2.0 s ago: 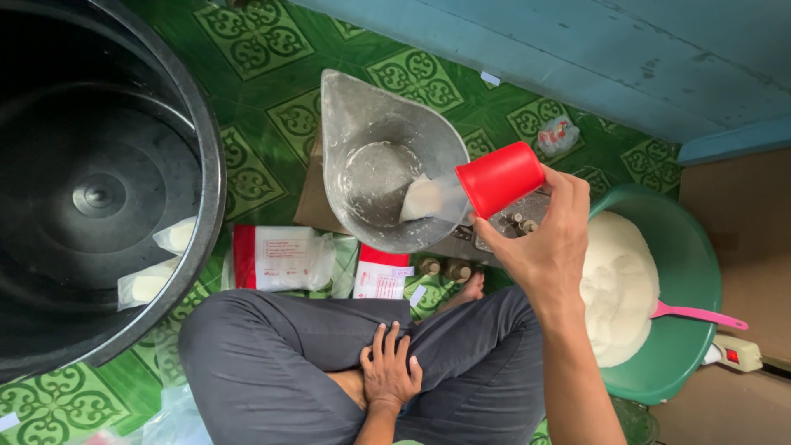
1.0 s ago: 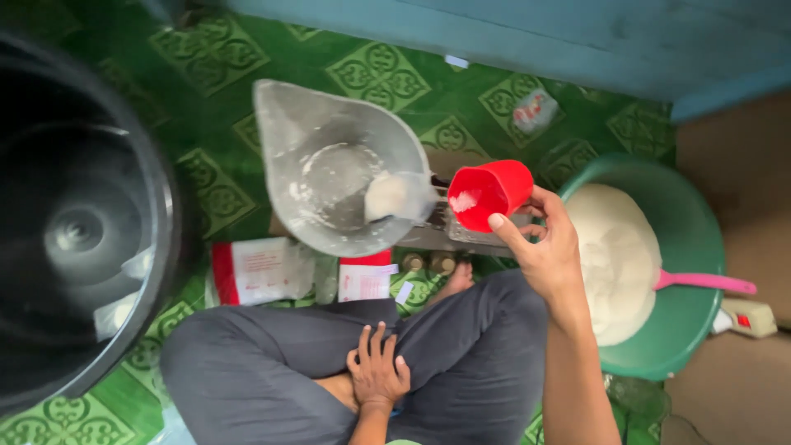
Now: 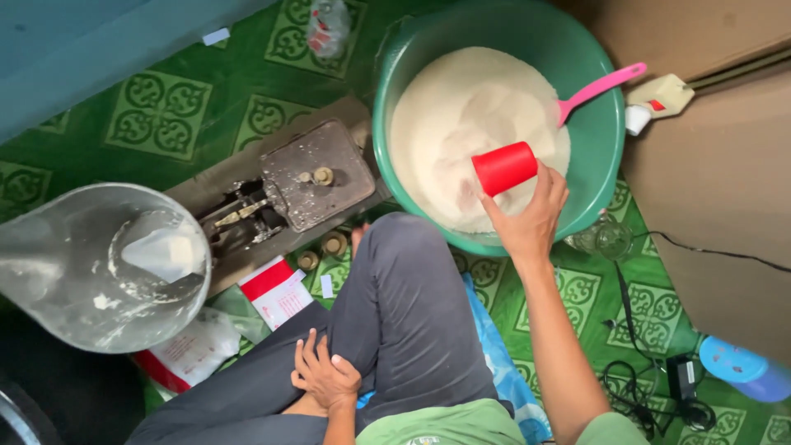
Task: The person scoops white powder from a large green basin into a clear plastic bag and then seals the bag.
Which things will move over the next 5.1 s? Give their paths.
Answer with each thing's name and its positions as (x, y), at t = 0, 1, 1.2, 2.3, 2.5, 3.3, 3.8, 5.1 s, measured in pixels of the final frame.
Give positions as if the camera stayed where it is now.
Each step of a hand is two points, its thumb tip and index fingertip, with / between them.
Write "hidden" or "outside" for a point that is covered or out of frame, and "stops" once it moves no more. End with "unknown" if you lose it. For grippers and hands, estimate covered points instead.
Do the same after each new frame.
red plastic cup: (504, 168) (496, 184) (499, 182) (486, 171) (446, 160) (115, 229) (72, 260) (87, 244)
right hand: (482, 195)/(534, 161) (480, 209)/(522, 178) (489, 206)/(524, 179) (490, 195)/(513, 162) (453, 186)/(476, 146) (142, 267)/(131, 195) (113, 294)/(66, 233) (119, 283)/(96, 216)

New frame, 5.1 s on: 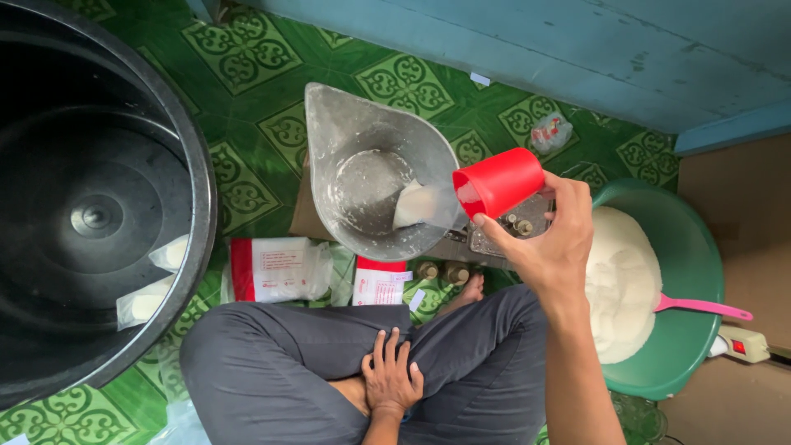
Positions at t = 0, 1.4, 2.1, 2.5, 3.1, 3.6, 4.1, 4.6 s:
red plastic cup: (498, 183) (495, 181) (486, 183) (484, 182) (505, 192) (587, 242) (641, 310) (597, 313)
right hand: (482, 220)/(536, 176) (479, 218)/(531, 176) (470, 222)/(523, 170) (469, 222)/(522, 169) (515, 221)/(545, 188) (623, 271)/(639, 248) (659, 329)/(720, 323) (622, 343)/(670, 325)

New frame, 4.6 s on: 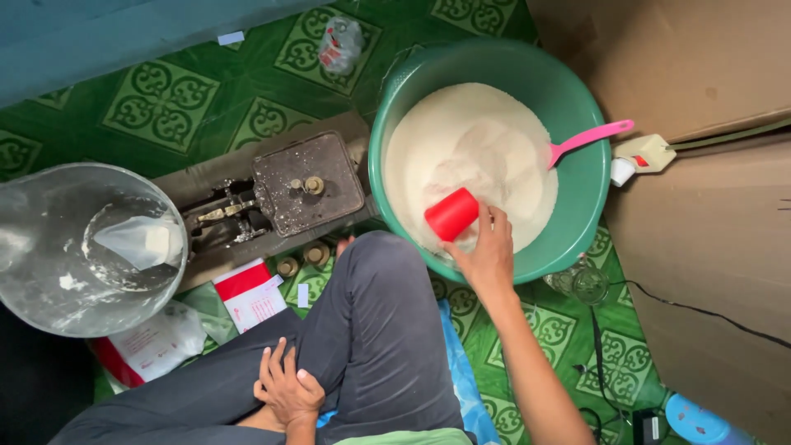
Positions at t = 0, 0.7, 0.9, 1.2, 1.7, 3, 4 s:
clear plastic bag of white powder: (140, 242) (140, 242) (140, 242) (140, 242) (149, 257) outside outside
left hand: (303, 370)/(293, 350) (306, 372)/(293, 349) (307, 371)/(293, 349) (304, 374)/(288, 353) (298, 379)/(284, 361) outside outside
right hand: (447, 246)/(481, 201) (449, 251)/(451, 244) (406, 257)/(411, 246) (284, 260)/(284, 252) (66, 275)/(56, 246) outside outside

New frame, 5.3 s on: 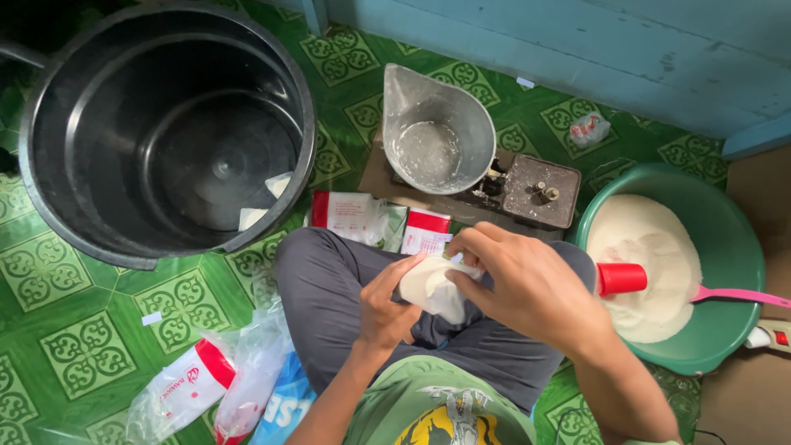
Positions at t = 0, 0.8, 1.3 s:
clear plastic bag of white powder: (434, 286) (455, 203) (460, 150)
left hand: (425, 292)/(423, 256) (472, 239)/(435, 174) (441, 151)/(447, 131)
right hand: (458, 278)/(458, 253) (469, 190)/(469, 188) (478, 136)/(474, 128)

